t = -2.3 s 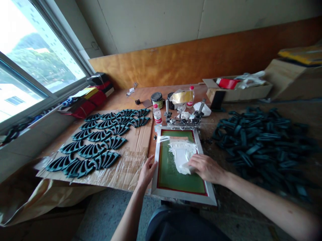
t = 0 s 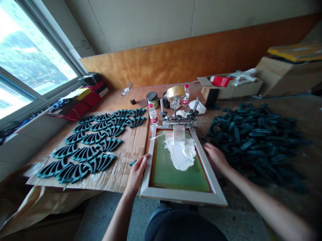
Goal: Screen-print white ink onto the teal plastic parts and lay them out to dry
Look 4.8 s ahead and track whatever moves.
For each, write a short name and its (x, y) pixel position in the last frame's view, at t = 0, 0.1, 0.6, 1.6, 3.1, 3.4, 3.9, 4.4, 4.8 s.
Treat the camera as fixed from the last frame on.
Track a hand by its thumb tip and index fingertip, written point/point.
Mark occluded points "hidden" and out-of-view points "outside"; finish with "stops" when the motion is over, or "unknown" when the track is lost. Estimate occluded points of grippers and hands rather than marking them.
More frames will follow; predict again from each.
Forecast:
screen-printing frame with green mesh: (179, 163) (178, 163) (178, 162) (187, 110) (180, 159) (177, 161) (177, 161) (181, 157) (188, 112)
ink squeegee: (179, 133) (179, 133) (187, 165) hidden (180, 130) (178, 141) (181, 161) (180, 129) hidden
teal plastic handle: hidden hidden hidden (183, 159) (125, 172) stops
left hand: (146, 158)/(149, 154) (152, 163)/(149, 156) (153, 164)/(152, 159) (137, 119)/(144, 121) (143, 151)/(149, 151) (153, 164)/(149, 156) (152, 163)/(149, 157) (141, 146)/(149, 149) (136, 122)/(147, 122)
right hand: (201, 146)/(198, 143) (195, 142)/(193, 135) (191, 163)/(188, 168) (190, 153)/(195, 154) (202, 147)/(199, 146) (179, 145)/(177, 141) (187, 162)/(182, 164) (190, 123)/(189, 114) (188, 156)/(193, 157)

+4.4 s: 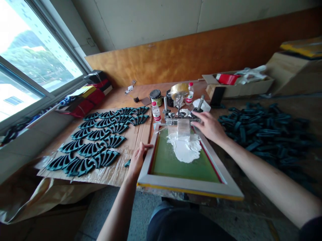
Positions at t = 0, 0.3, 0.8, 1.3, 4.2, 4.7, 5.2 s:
screen-printing frame with green mesh: (184, 156) (192, 111) (196, 109) (196, 109) (196, 109) (196, 109) (184, 160)
teal plastic handle: hidden (186, 157) (139, 167) hidden (123, 174) stops
left hand: (144, 144)/(152, 146) (140, 119)/(150, 119) (140, 163)/(145, 170) unknown
right hand: (194, 121)/(194, 113) (191, 155)/(196, 157) (217, 151)/(216, 153) (219, 151)/(216, 148) (234, 145)/(230, 145) (195, 158)/(187, 155) (204, 141)/(201, 136)

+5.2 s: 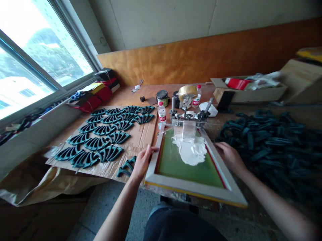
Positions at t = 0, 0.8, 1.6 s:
screen-printing frame with green mesh: (188, 161) (183, 162) (200, 113)
ink squeegee: (189, 129) (189, 165) hidden
left hand: (152, 146)/(158, 147) (159, 161)/(157, 156) (149, 118)/(157, 118)
right hand: (210, 144)/(206, 138) (197, 166)/(190, 166) (194, 158)/(198, 159)

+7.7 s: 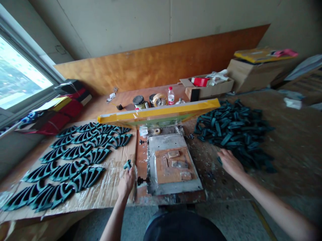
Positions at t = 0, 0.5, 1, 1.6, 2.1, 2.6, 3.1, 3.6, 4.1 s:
screen-printing frame with green mesh: (161, 114) (161, 114) (167, 163) (168, 163) (168, 164) (171, 112) (176, 112) (176, 112) (173, 141)
ink squeegee: hidden hidden (166, 134) (173, 163) (167, 152) hidden hidden hidden (160, 123)
teal plastic handle: (128, 167) (118, 179) stops
teal plastic handle: (220, 160) (173, 161) hidden hidden hidden (173, 160) (136, 170) hidden hidden
teal plastic handle: hidden (207, 156) (207, 156) (207, 156) (207, 156) (207, 156) (207, 156) (180, 160) (171, 162)
left hand: (135, 170)/(137, 174) (128, 141)/(131, 139) (132, 164)/(140, 163) (143, 172)/(140, 164) (142, 170)/(139, 162) (116, 126)/(129, 126) (137, 168)/(142, 174) unknown
right hand: (224, 160)/(215, 156) (176, 162)/(172, 160) (189, 147)/(187, 145) (177, 161)/(175, 166) (170, 157)/(165, 154) (180, 151)/(184, 150) (195, 159)/(188, 157) (183, 160)/(181, 155) (173, 154)/(166, 146)

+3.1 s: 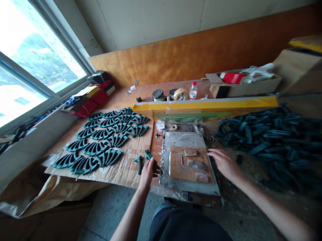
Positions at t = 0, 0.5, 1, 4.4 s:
screen-printing frame with green mesh: (199, 110) (199, 110) (192, 139) (184, 162)
teal plastic handle: (151, 160) hidden hidden (134, 168)
teal plastic handle: (239, 160) (201, 160) (191, 160) (129, 172)
right hand: (215, 162)/(207, 159) (201, 160)/(199, 155) (190, 152)/(184, 143) (207, 139)/(203, 134)

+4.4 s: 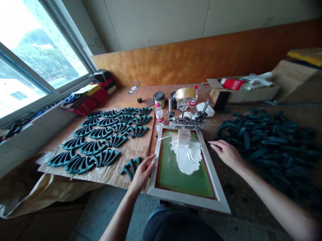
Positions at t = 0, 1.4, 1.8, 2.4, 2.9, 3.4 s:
screen-printing frame with green mesh: (184, 165) (192, 145) (201, 114) stops
teal plastic handle: hidden (188, 166) (186, 159) (121, 180) stops
teal plastic handle: hidden hidden hidden (226, 146) (178, 187) hidden
left hand: (153, 160)/(155, 156) (142, 134)/(153, 136) (179, 162)/(182, 166) (122, 174)/(126, 181) (141, 138)/(144, 144) (147, 149)/(150, 151)
right hand: (207, 143)/(203, 138) (208, 127)/(209, 126) (188, 165)/(189, 167) (228, 148)/(223, 146) (197, 166)/(187, 163) (200, 159)/(194, 156)

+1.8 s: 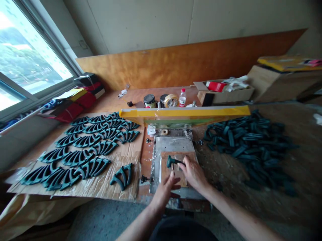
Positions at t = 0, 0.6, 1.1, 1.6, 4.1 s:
teal plastic handle: (175, 161) (109, 190) (107, 189) (107, 189) hidden
teal plastic handle: hidden (213, 145) (170, 191) hidden outside
left hand: (169, 165)/(173, 169) (112, 184)/(116, 191) (130, 143)/(134, 149) (137, 155)/(141, 156) outside
right hand: (178, 167)/(180, 169) (215, 146)/(210, 144) (187, 167)/(178, 164) (190, 160)/(184, 157) outside

